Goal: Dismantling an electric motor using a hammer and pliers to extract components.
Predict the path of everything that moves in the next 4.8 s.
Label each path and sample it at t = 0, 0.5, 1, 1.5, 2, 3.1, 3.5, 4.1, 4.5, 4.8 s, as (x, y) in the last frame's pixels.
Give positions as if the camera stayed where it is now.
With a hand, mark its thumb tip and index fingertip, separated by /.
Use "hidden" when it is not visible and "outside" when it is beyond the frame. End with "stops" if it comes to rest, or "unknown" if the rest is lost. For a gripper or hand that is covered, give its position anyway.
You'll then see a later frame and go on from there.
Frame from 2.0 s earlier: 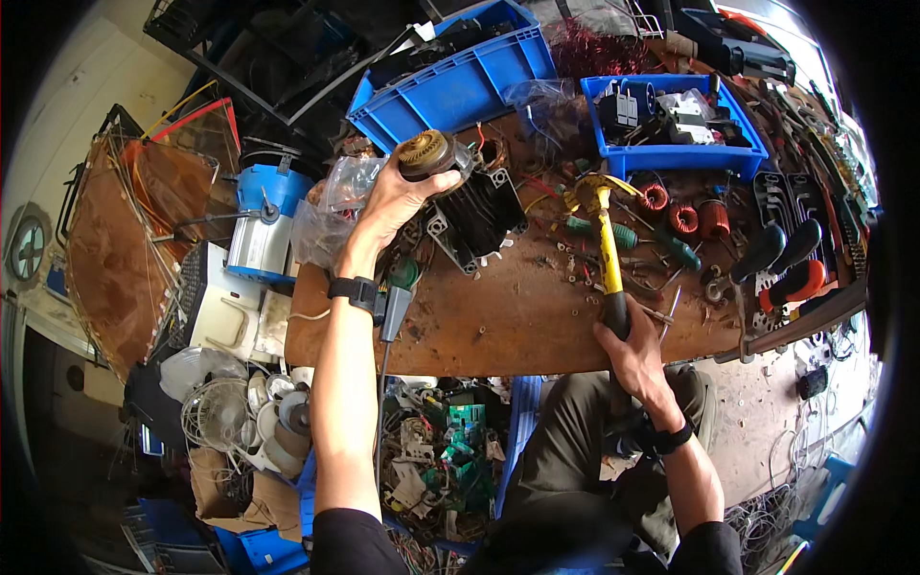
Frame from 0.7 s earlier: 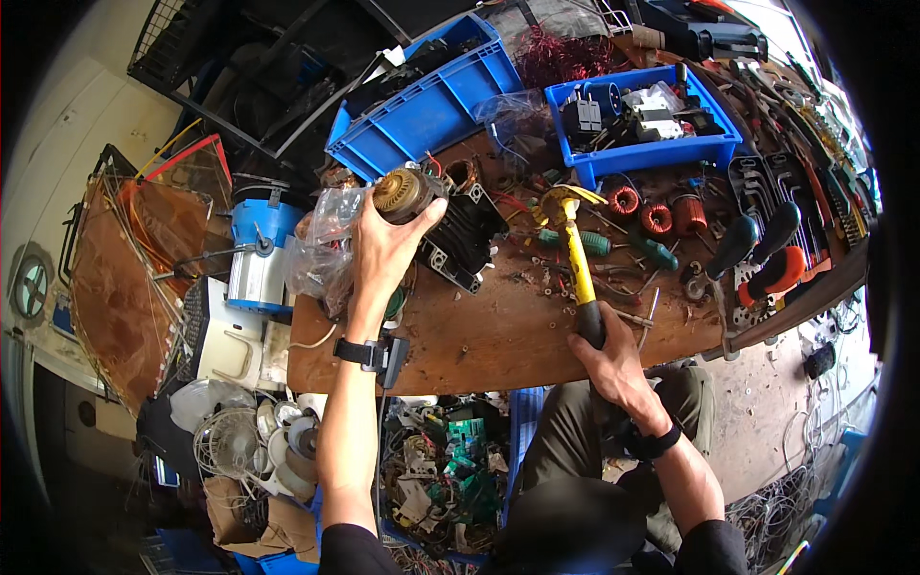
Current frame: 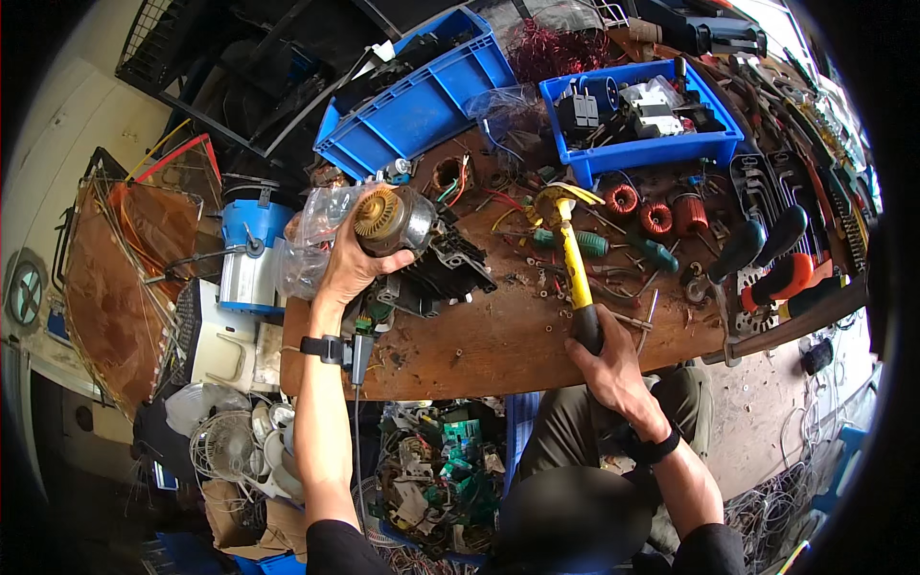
black finned electric motor with brass impeller: (420, 247) (433, 256) (438, 272) (437, 282) (435, 284) (433, 292) (423, 290) (427, 285) stops
yellow claw hammer with black grip: (576, 275) (578, 273) (576, 274) (586, 274) (553, 303) (578, 274) (564, 273) (559, 270) stops
left hand: (418, 257)/(392, 188) (437, 248)/(403, 215) (447, 274)/(412, 213) (437, 293)/(405, 216) (440, 290)/(414, 220) (448, 314)/(404, 224) (430, 306)/(400, 218) (393, 268)/(396, 223) (380, 255)/(396, 217) (382, 256)/(387, 227)
right hand: (572, 341)/(587, 329) (573, 338)/(587, 326) (575, 337)/(588, 320) (582, 353)/(590, 329) (567, 372)/(592, 371) (575, 333)/(591, 329) (567, 327)/(577, 324) (565, 325)/(579, 324) (564, 325)/(578, 319) (562, 327)/(577, 314)

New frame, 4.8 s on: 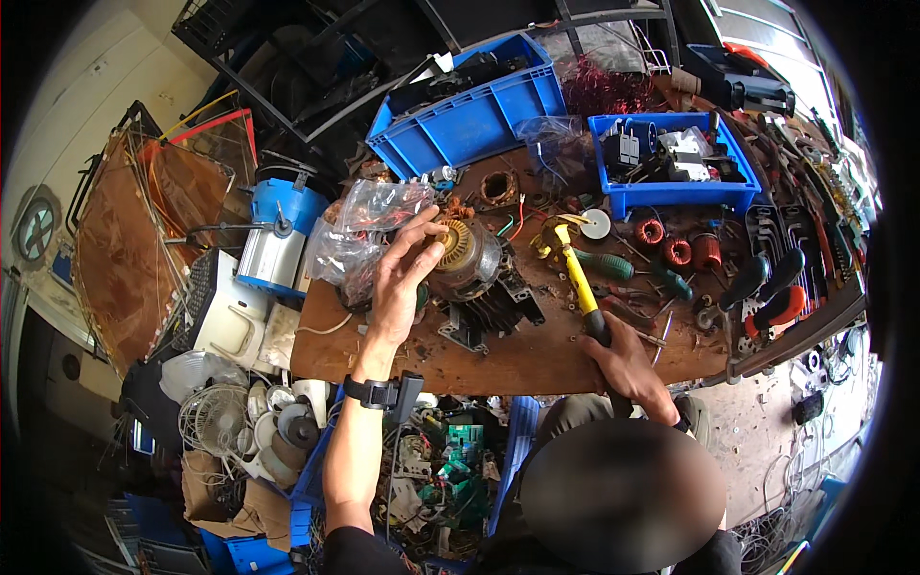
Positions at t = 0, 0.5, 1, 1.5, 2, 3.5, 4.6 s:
black finned electric motor with brass impeller: (476, 279) (477, 285) (499, 331) (487, 334) (470, 305) (483, 276) (488, 274)
yellow claw hammer with black grip: (581, 287) (583, 288) (586, 288) (586, 290) (581, 289) (549, 252) (565, 233)
left hand: (436, 248)/(443, 223) (473, 285)/(451, 241) (516, 364)/(480, 331) (506, 370)/(460, 330) (460, 324)/(431, 280) (484, 261)/(455, 214) (488, 259)/(458, 211)
right hand: (583, 340)/(596, 330) (582, 339)/(598, 336) (586, 338)/(598, 326) (587, 340)/(600, 328) (583, 339)/(595, 331) (576, 341)/(602, 290) (599, 335)/(622, 268)

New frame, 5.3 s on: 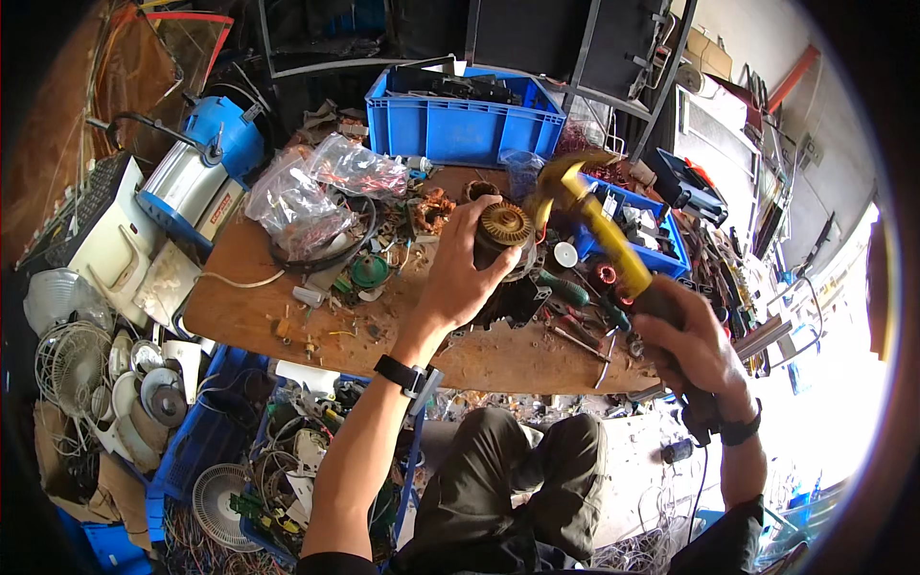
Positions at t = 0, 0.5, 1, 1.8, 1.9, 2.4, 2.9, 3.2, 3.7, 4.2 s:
black finned electric motor with brass impeller: (507, 263) (505, 264) (506, 264) (500, 265) (505, 263) (501, 261) (498, 263) stops
yellow claw hammer with black grip: (618, 254) (610, 263) (614, 269) (622, 273) (623, 283) (553, 310) stops
left hand: (517, 251)/(496, 200) (515, 251)/(493, 200) (515, 252)/(493, 200) (510, 253)/(489, 202) (514, 252)/(492, 201) (500, 248)/(481, 202) (492, 245)/(472, 196) (487, 246)/(463, 200) (483, 247)/(452, 199) (494, 248)/(454, 195)
right hand: (640, 318)/(641, 288) (635, 327)/(632, 300) (632, 335)/(635, 306) (628, 337)/(629, 315) (620, 340)/(622, 329) (549, 355)/(551, 348) stops

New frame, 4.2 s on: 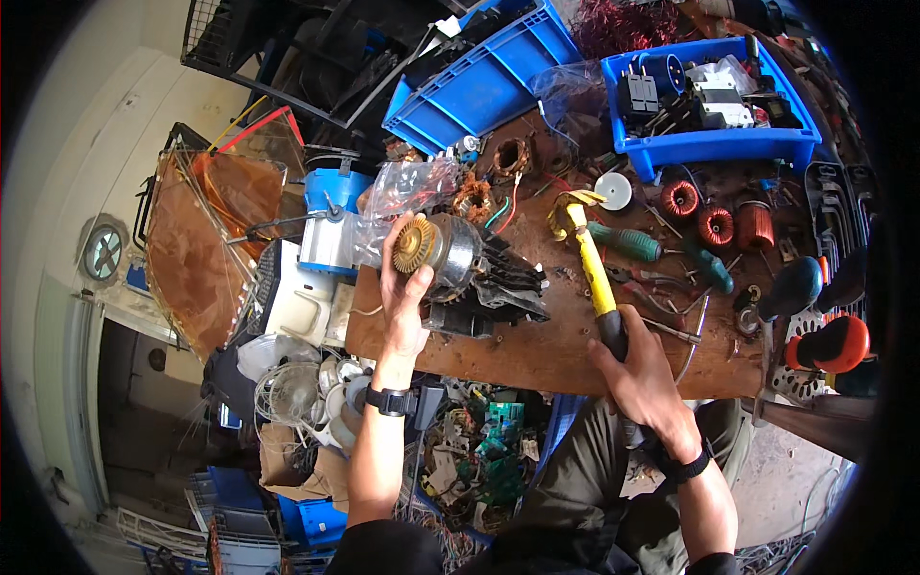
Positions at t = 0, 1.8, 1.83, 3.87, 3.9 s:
black finned electric motor with brass impeller: (467, 269) (468, 264) (467, 264) (433, 334) (434, 334)
yellow claw hammer with black grip: (597, 279) (602, 273) (603, 272) (615, 273) (616, 273)
left hand: (428, 266)/(409, 215) (411, 237)/(413, 217) (411, 236)/(414, 215) (457, 361)/(393, 304) (457, 361)/(393, 303)
right hand: (596, 343)/(612, 331) (600, 340)/(614, 324) (600, 339)/(614, 323) (611, 333)/(627, 312) (611, 334)/(627, 312)

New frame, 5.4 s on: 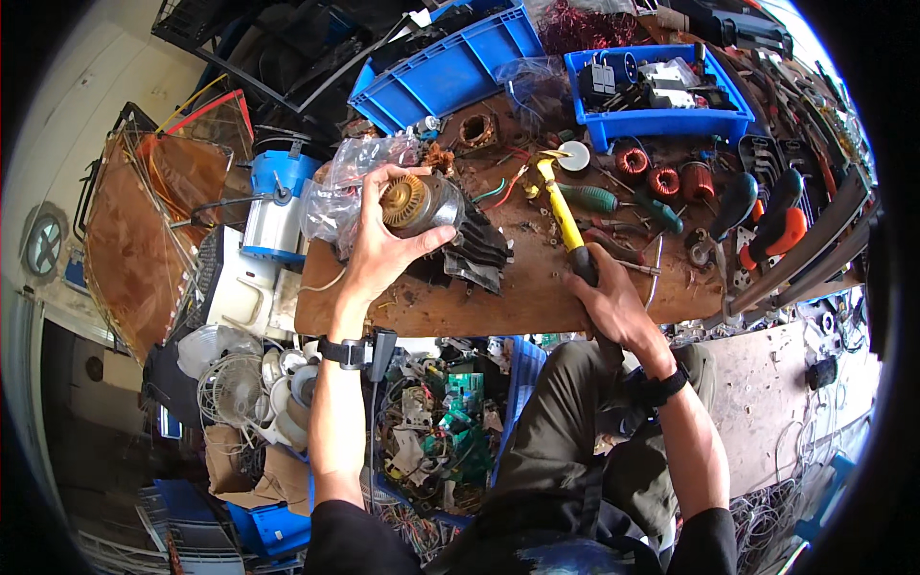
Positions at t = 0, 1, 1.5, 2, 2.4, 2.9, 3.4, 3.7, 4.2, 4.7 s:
black finned electric motor with brass impeller: (446, 226) (438, 234) (417, 229) (420, 226) (408, 232) (419, 232) (421, 234) (435, 228) (434, 229) (427, 225)
left hand: (452, 233)/(412, 172) (443, 230)/(375, 176) (379, 203)/(347, 182) (391, 201)/(359, 174) (366, 211)/(339, 201) (381, 216)/(345, 190) (406, 227)/(359, 184) (434, 239)/(379, 177) (459, 250)/(389, 177) (463, 251)/(387, 177)

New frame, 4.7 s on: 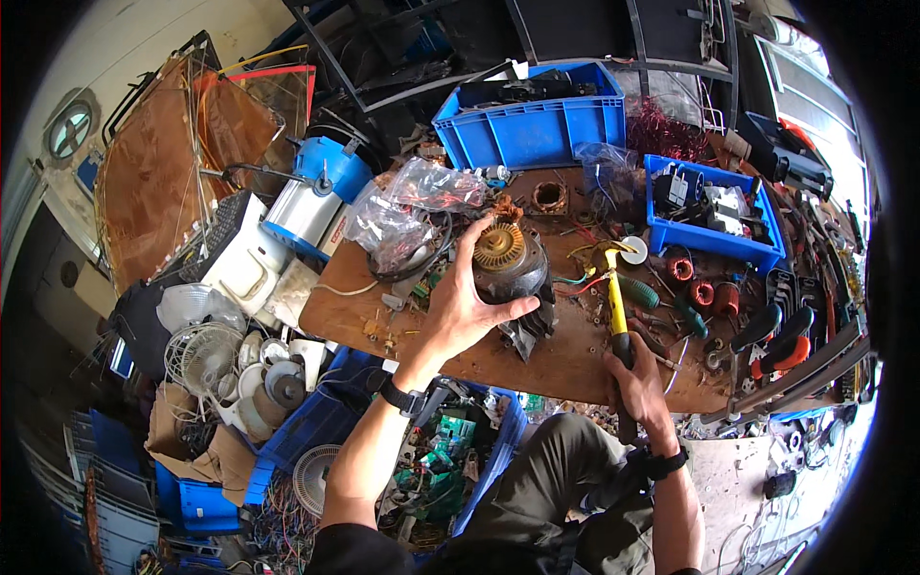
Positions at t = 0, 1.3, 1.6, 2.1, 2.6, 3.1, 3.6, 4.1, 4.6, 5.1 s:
black finned electric motor with brass impeller: (513, 273) (516, 275) (516, 275) (518, 277) (511, 267) (506, 266) (514, 270) (522, 276) (522, 278) (515, 304)
left hand: (540, 308)/(487, 215) (539, 309)/(488, 219) (536, 305)/(488, 217) (533, 297)/(490, 216) (515, 262)/(480, 200) (501, 246)/(468, 198) (530, 272)/(483, 205) (537, 290)/(492, 214) (524, 266)/(517, 220) (532, 305)/(501, 253)

